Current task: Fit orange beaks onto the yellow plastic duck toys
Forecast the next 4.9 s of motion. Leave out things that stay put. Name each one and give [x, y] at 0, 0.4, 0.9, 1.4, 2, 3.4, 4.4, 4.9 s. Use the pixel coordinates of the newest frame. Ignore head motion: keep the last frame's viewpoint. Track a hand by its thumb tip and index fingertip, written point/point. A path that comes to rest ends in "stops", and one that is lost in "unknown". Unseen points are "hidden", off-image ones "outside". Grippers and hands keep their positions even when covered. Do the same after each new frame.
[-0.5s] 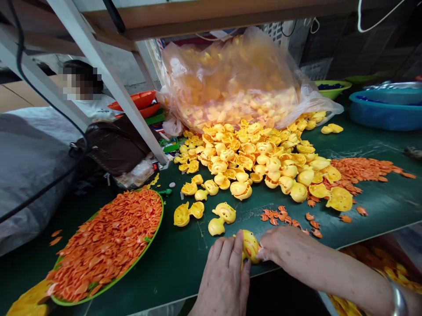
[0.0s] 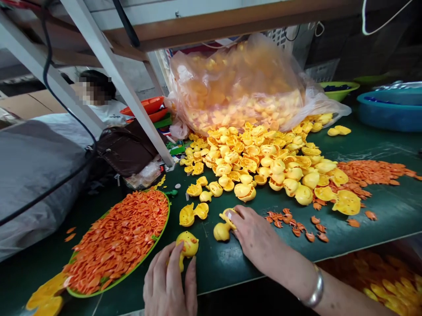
yellow plastic duck shell with face: [226, 226] [246, 239] [246, 240] [245, 241] [245, 247] [240, 242] [242, 243] [245, 241]
small orange beak: hidden hidden hidden hidden hidden hidden [316, 217] [257, 234]
left hand: [196, 260]/[185, 242] [247, 257]/[243, 238] [246, 258]/[242, 239] [248, 259]/[241, 238] [253, 270]/[249, 252] [244, 261]/[232, 239] [246, 268]/[241, 246] [250, 253]/[240, 224]
right hand: [241, 228]/[225, 217] [280, 231]/[275, 225] [282, 226]/[275, 228] [263, 240]/[259, 241] [265, 252]/[252, 255] [328, 205]/[330, 213] [314, 211]/[315, 211] [260, 232]/[257, 234]

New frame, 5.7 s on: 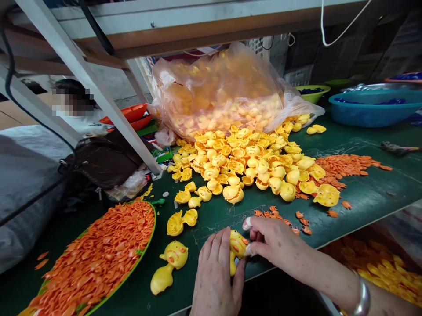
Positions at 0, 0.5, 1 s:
right hand: [250, 244]/[249, 241] [254, 243]/[253, 255] [248, 243]/[261, 255]

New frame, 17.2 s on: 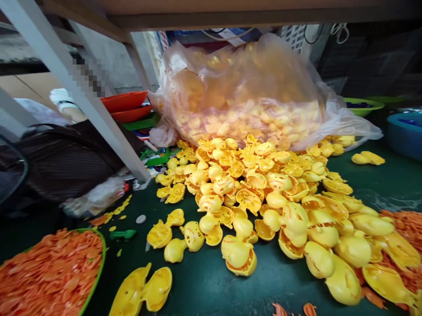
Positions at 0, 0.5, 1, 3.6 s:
hollow yellow duck shell half: [389, 283] [389, 283] [389, 283] [415, 299]

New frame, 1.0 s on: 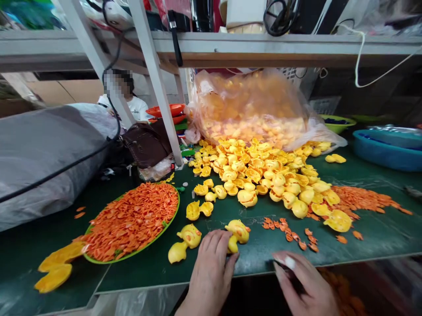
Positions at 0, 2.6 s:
right hand: [280, 278]/[274, 263] [329, 217]/[347, 209]

